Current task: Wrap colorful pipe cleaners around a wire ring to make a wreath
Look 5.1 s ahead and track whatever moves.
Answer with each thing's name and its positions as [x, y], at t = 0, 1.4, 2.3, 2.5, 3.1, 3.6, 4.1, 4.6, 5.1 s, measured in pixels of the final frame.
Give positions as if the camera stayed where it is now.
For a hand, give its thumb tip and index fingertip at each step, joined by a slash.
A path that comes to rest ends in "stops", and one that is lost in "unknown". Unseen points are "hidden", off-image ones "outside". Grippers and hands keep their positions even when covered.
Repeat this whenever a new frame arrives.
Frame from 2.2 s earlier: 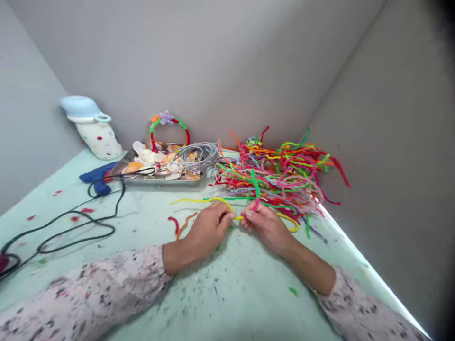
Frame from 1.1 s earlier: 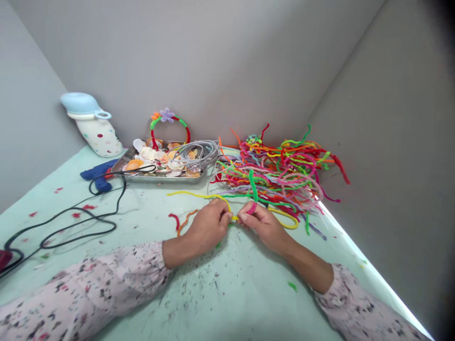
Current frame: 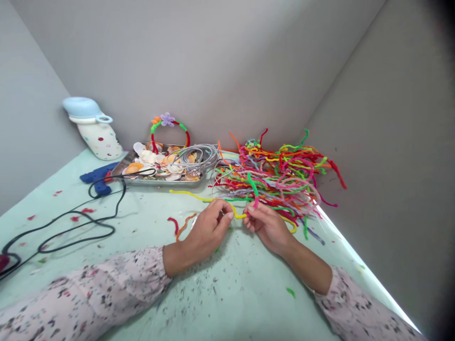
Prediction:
wire ring partly wrapped in green and pink: [255, 197] [256, 198] [256, 198] [257, 198] [257, 197] [257, 198] [257, 199] [257, 199] [264, 193]
yellow pipe cleaner: [205, 200] [209, 195] [213, 196] [214, 196] [215, 197] [214, 198] [215, 200] [215, 201] [225, 191]
left hand: [230, 214]/[232, 216] [231, 218]/[239, 216] [233, 217]/[236, 219] [233, 218]/[237, 220] [233, 218]/[237, 220] [232, 218]/[237, 220] [231, 219]/[236, 223] [229, 218]/[234, 223] [227, 213]/[229, 202]
right hand: [247, 208]/[247, 213] [249, 206]/[247, 211] [248, 208]/[248, 212] [248, 208]/[248, 212] [247, 208]/[248, 213] [248, 208]/[248, 213] [247, 210]/[247, 215] [246, 210]/[246, 215] [255, 201]/[254, 204]

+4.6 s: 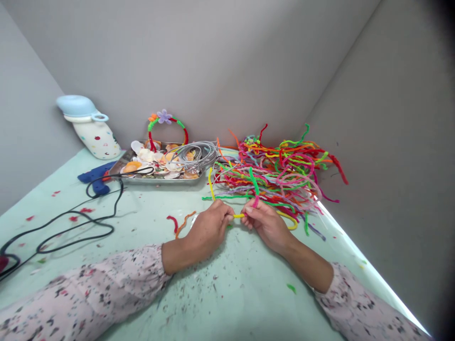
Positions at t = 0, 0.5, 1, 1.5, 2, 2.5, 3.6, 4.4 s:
wire ring partly wrapped in green and pink: [257, 195] [264, 190] [265, 189] [271, 187] [260, 192] [262, 191] [271, 200] [275, 188]
yellow pipe cleaner: [214, 198] [223, 188] [223, 188] [222, 184] [213, 194] [222, 193] [225, 197] [230, 191]
left hand: [229, 215]/[234, 220] [226, 210]/[228, 199] [229, 216]/[235, 203] [230, 215]/[235, 199] [237, 214]/[240, 203] [234, 212]/[235, 215] [234, 207]/[231, 223] [235, 215]/[237, 217]
right hand: [246, 207]/[246, 212] [255, 198]/[254, 201] [256, 199]/[256, 202] [261, 195]/[261, 195] [252, 204]/[250, 207] [250, 203]/[247, 207] [250, 211]/[244, 213] [259, 195]/[258, 197]

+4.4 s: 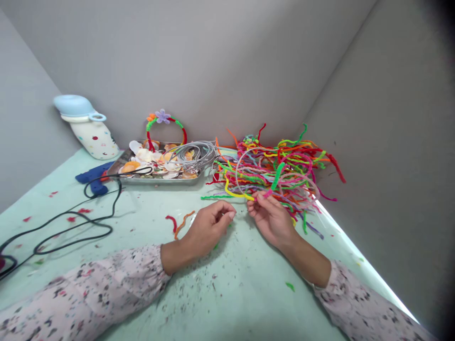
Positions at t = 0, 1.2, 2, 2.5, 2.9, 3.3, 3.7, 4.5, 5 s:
wire ring partly wrapped in green and pink: [273, 188] [254, 194] [255, 196] [255, 198] [255, 199] [255, 200] [255, 202] [254, 205] [254, 201]
yellow pipe cleaner: [228, 190] [196, 208] [197, 206] [199, 210] [200, 213] [201, 212] [200, 213] [201, 214] [202, 217]
left hand: [234, 214]/[235, 216] [232, 210]/[235, 209] [231, 214]/[232, 223] [229, 213]/[229, 220] [227, 212]/[230, 217] [226, 213]/[228, 216] stops
right hand: [257, 195]/[256, 196] [246, 203]/[245, 208] [244, 208]/[243, 213] [243, 211]/[240, 215] [243, 212]/[240, 216] [243, 213]/[238, 216] [242, 214]/[238, 218] [241, 216]/[236, 218] [238, 217]/[235, 214]

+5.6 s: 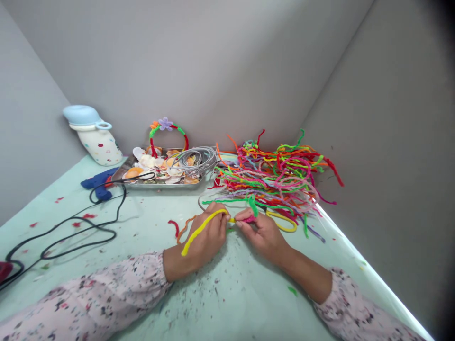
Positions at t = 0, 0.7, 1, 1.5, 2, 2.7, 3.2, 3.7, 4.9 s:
wire ring partly wrapped in green and pink: [255, 212] [257, 211] [257, 211] [256, 214] [256, 203] [260, 197] [261, 198] [261, 198] [263, 203]
yellow pipe cleaner: [203, 224] [203, 229] [203, 229] [221, 238] [231, 201] [234, 185] [234, 190] [230, 189] [220, 192]
left hand: [221, 220]/[225, 221] [225, 222]/[228, 224] [223, 216]/[229, 224] [225, 215]/[227, 220] [224, 215]/[226, 205] [227, 220]/[231, 213] [229, 219]/[232, 217] stops
right hand: [240, 223]/[236, 223] [240, 223]/[236, 222] [240, 223]/[236, 223] [239, 226]/[236, 226] [239, 217]/[240, 220] [242, 210]/[243, 213] [242, 212]/[243, 215] [243, 214]/[244, 216] [243, 217]/[242, 218]

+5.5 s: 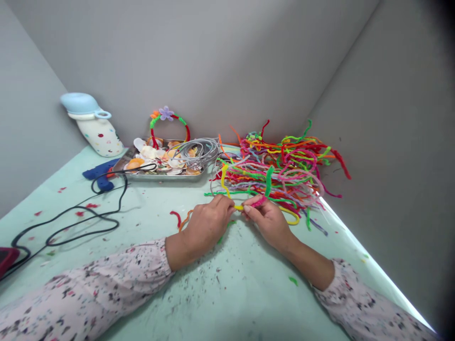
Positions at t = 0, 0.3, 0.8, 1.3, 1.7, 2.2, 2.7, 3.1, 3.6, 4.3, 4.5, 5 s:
wire ring partly wrapped in green and pink: [267, 193] [268, 196] [266, 201] [273, 186] [269, 186] [257, 189] stops
yellow pipe cleaner: [223, 184] [221, 186] [211, 199] [226, 181] [217, 181] [206, 218] [203, 227] [205, 234] [204, 238] [205, 232] [203, 229] [202, 225]
left hand: [234, 210]/[232, 207] [233, 209]/[232, 207] [231, 210]/[230, 210] [234, 213]/[241, 206] [235, 203]/[231, 192] [233, 209]/[238, 206] [236, 212]/[241, 207] [238, 215]/[241, 212] [239, 215]/[241, 218] [240, 216]/[239, 219] [238, 214]/[236, 220] [239, 213]/[235, 220]
right hand: [245, 206]/[245, 209] [246, 208]/[244, 208] [245, 210]/[243, 209] [251, 197]/[250, 199] [252, 199]/[251, 198] [255, 201]/[252, 203] [252, 203]/[250, 205] [252, 204]/[250, 206] [249, 205]/[249, 207] [249, 204]/[250, 208] [248, 205]/[249, 209] [245, 208]/[244, 210]

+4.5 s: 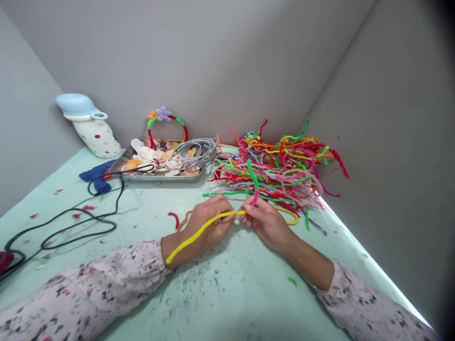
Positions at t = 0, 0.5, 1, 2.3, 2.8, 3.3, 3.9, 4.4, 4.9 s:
yellow pipe cleaner: [200, 230] [200, 226] [202, 218] [208, 199] [211, 195] [211, 191] [219, 190] [219, 182] [216, 184]
left hand: [236, 215]/[234, 221] [237, 214]/[233, 221] [234, 213]/[231, 220] [232, 210]/[229, 220] [231, 209]/[229, 217] [231, 208]/[230, 216] [231, 211]/[234, 207] [233, 212]/[238, 209] [230, 211]/[237, 209]
right hand: [246, 206]/[247, 209] [243, 208]/[242, 211] [242, 211]/[242, 213] [240, 212]/[240, 213] [239, 214]/[238, 215] [240, 213]/[238, 212] [243, 206]/[242, 209] stops

